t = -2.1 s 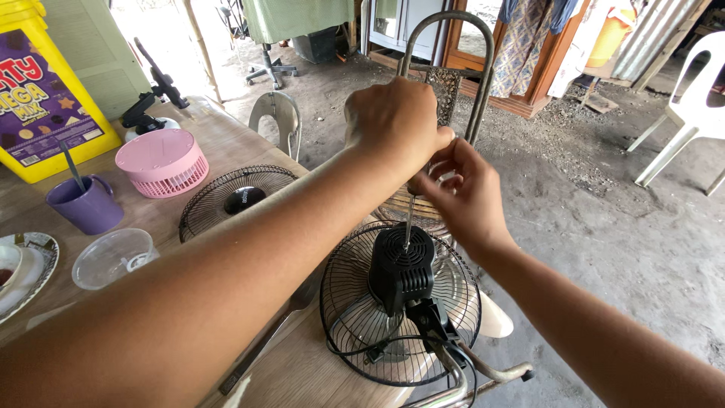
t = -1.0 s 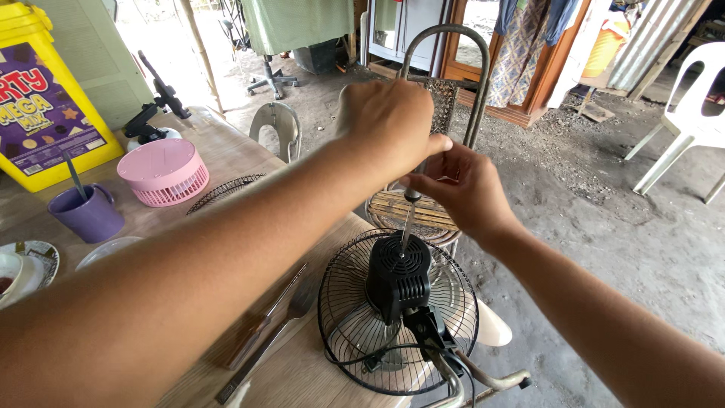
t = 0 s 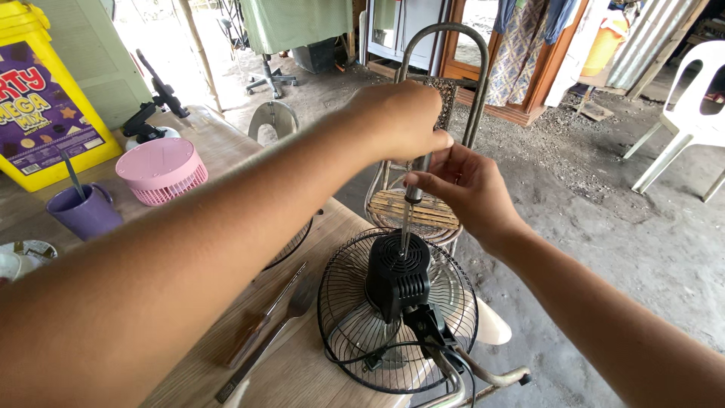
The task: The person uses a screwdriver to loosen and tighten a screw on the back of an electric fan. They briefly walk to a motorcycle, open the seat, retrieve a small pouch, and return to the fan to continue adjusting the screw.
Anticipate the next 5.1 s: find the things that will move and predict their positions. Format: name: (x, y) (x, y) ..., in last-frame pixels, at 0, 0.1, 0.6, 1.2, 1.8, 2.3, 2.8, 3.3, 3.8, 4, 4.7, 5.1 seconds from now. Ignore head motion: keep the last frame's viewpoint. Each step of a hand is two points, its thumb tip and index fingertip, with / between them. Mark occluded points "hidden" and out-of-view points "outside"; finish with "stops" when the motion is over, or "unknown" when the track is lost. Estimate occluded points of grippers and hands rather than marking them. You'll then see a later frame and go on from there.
two-pronged metal fork tool: (416, 184) (420, 184) (420, 188) (417, 187) (428, 183) (413, 186) (425, 187) (415, 191) (417, 180) (411, 177) (346, 152) (299, 229)
left hand: (446, 142)/(411, 137) (452, 144)/(418, 139) (456, 144)/(425, 144) (447, 146)/(407, 136) (453, 159)/(431, 149) (445, 151)/(406, 141) (459, 157)/(437, 147) (445, 144)/(414, 145) (447, 137)/(428, 130) (432, 135)/(411, 127) (331, 102)/(325, 114) (262, 212)/(276, 228)
right hand: (416, 180)/(423, 172) (422, 181)/(421, 166) (428, 183)/(419, 174) (414, 181)/(423, 178) (434, 187)/(420, 170) (417, 186)/(407, 178) (430, 193)/(417, 189) (421, 192)/(413, 178) (406, 184)/(405, 174) (399, 184)/(394, 173) (434, 193)/(436, 192) (405, 253)/(405, 247)

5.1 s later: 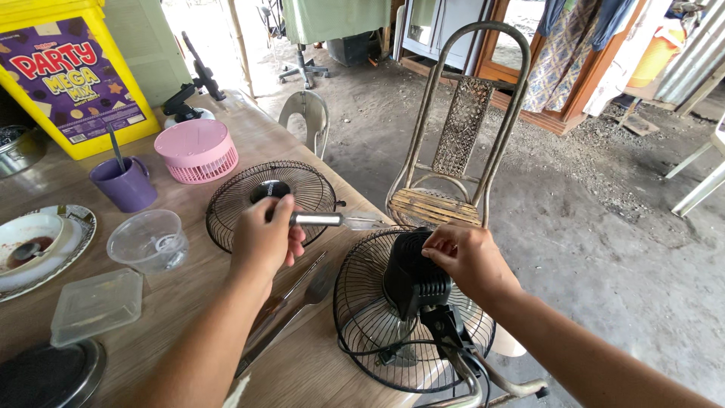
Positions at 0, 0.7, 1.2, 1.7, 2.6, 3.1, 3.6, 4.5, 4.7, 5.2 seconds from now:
two-pronged metal fork tool: (323, 219) (319, 253) hidden hidden hidden hidden hidden hidden hidden hidden
left hand: (289, 199)/(300, 216) (318, 256)/(309, 251) (549, 154)/(553, 157) outside outside outside outside outside outside outside
right hand: (426, 254)/(426, 247) (436, 248)/(433, 243) (651, 161)/(614, 168) outside outside outside outside outside outside outside

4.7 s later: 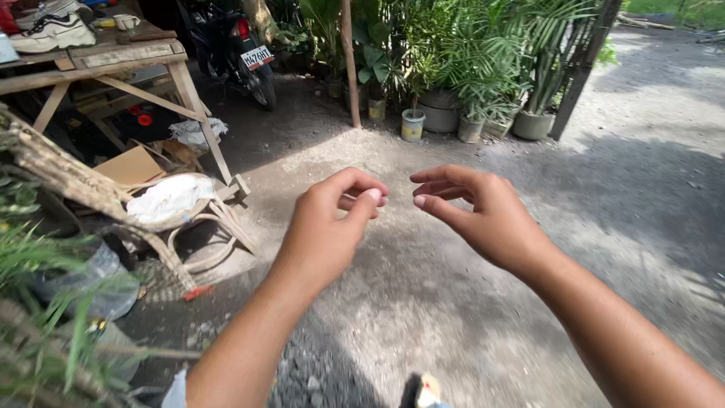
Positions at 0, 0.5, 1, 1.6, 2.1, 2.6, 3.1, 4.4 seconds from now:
left hand: (374, 197)/(384, 199) (327, 54)/(330, 57) (283, 9)/(285, 13) outside/(228, 2) outside outside outside outside
right hand: (420, 203)/(417, 182) (331, 46)/(328, 45) (288, 11)/(285, 13) (227, 3)/(225, 4) outside outside outside outside

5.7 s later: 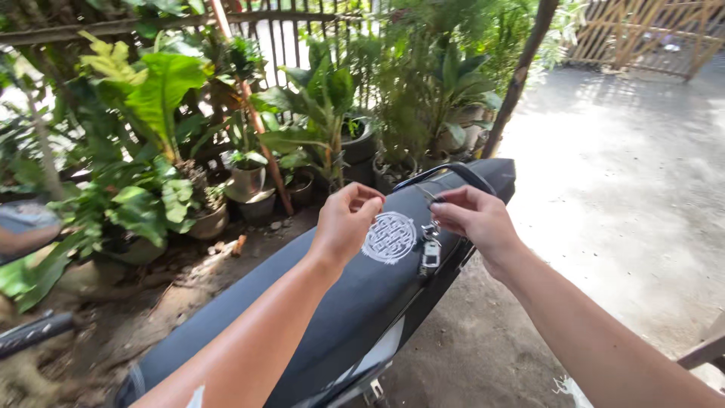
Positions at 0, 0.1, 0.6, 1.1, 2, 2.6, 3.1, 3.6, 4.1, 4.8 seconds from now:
motorcycle key with keychain: (431, 236) (453, 232) (502, 271) (473, 277) (467, 275) (468, 271) hidden hidden hidden hidden
black motorcycle seat with white emblem: (323, 297) (323, 297) (323, 297) (323, 297) (320, 276) (335, 257) (186, 325) outside outside outside
left hand: (379, 200)/(380, 201) (387, 202)/(390, 202) (416, 203)/(415, 203) (441, 216)/(438, 213) (458, 228)/(458, 212) (496, 193)/(482, 190) unknown
right hand: (439, 206)/(439, 202) (460, 211)/(460, 206) (510, 258)/(512, 254) (478, 269)/(480, 266) (465, 262)/(467, 263) (488, 237)/(491, 238) (363, 221)/(358, 214) (268, 304)/(262, 298) (244, 332)/(242, 325) (249, 349)/(231, 333)

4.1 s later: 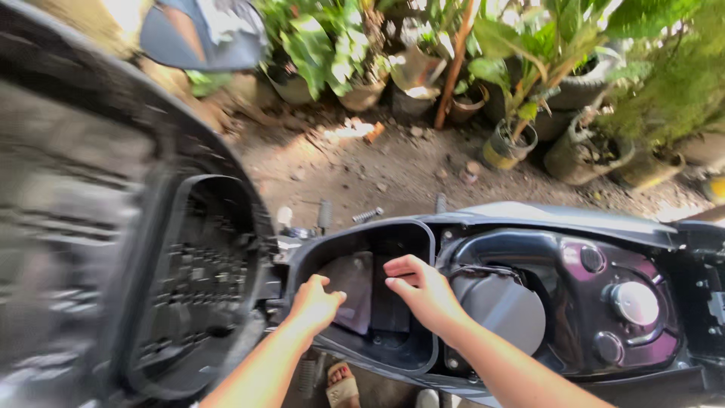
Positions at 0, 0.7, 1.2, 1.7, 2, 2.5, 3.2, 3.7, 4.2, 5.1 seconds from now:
clear plastic bag with papers: (351, 290) (363, 319) (366, 323) (379, 318) (376, 318) (364, 314) (343, 308) stops
gray rag: hidden hidden hidden hidden hidden (373, 332) (370, 278) stops
black tool pouch: hidden (344, 268) (344, 268) (339, 280) (335, 279) (355, 281) (407, 242) (460, 205) (486, 204) (471, 196)
left hand: (342, 293)/(326, 279) (368, 312)/(361, 301) (350, 315)/(343, 312) (342, 292)/(344, 282) (337, 317)/(338, 309) (340, 296)/(325, 280) (363, 209)/(362, 232) (410, 164)/(399, 150) (531, 131)/(538, 139) (444, 206)/(435, 188)
right hand: (390, 283)/(388, 270) (373, 283)/(363, 254) (371, 313)/(364, 301) (398, 334)/(384, 328) (397, 329)/(382, 325) (383, 256)/(381, 243) (430, 222)/(427, 236) (470, 188)/(469, 217) (465, 205)/(476, 215) (507, 177)/(483, 191)

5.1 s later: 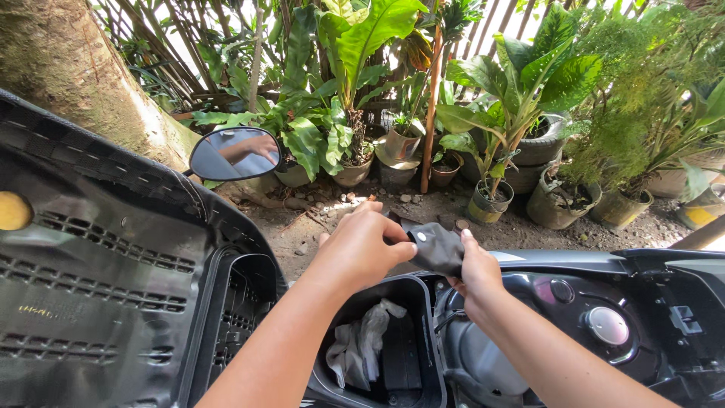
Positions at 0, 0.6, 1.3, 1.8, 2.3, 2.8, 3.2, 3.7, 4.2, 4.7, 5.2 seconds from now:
black tool pouch: (435, 247) (454, 229) (486, 213) (578, 214) outside outside outside outside outside outside hidden
metal screwdriver shaft: hidden (381, 189) (376, 148) (561, 278) outside outside outside outside outside outside outside
left hand: (410, 255)/(404, 244) (350, 151)/(342, 153) (405, 113)/(405, 141) (531, 151)/(571, 144) outside outside outside outside outside outside outside
right hand: (466, 230)/(452, 243) (488, 219)/(474, 236) (470, 221)/(466, 229) (579, 207)/(562, 227) outside outside outside outside outside outside unknown

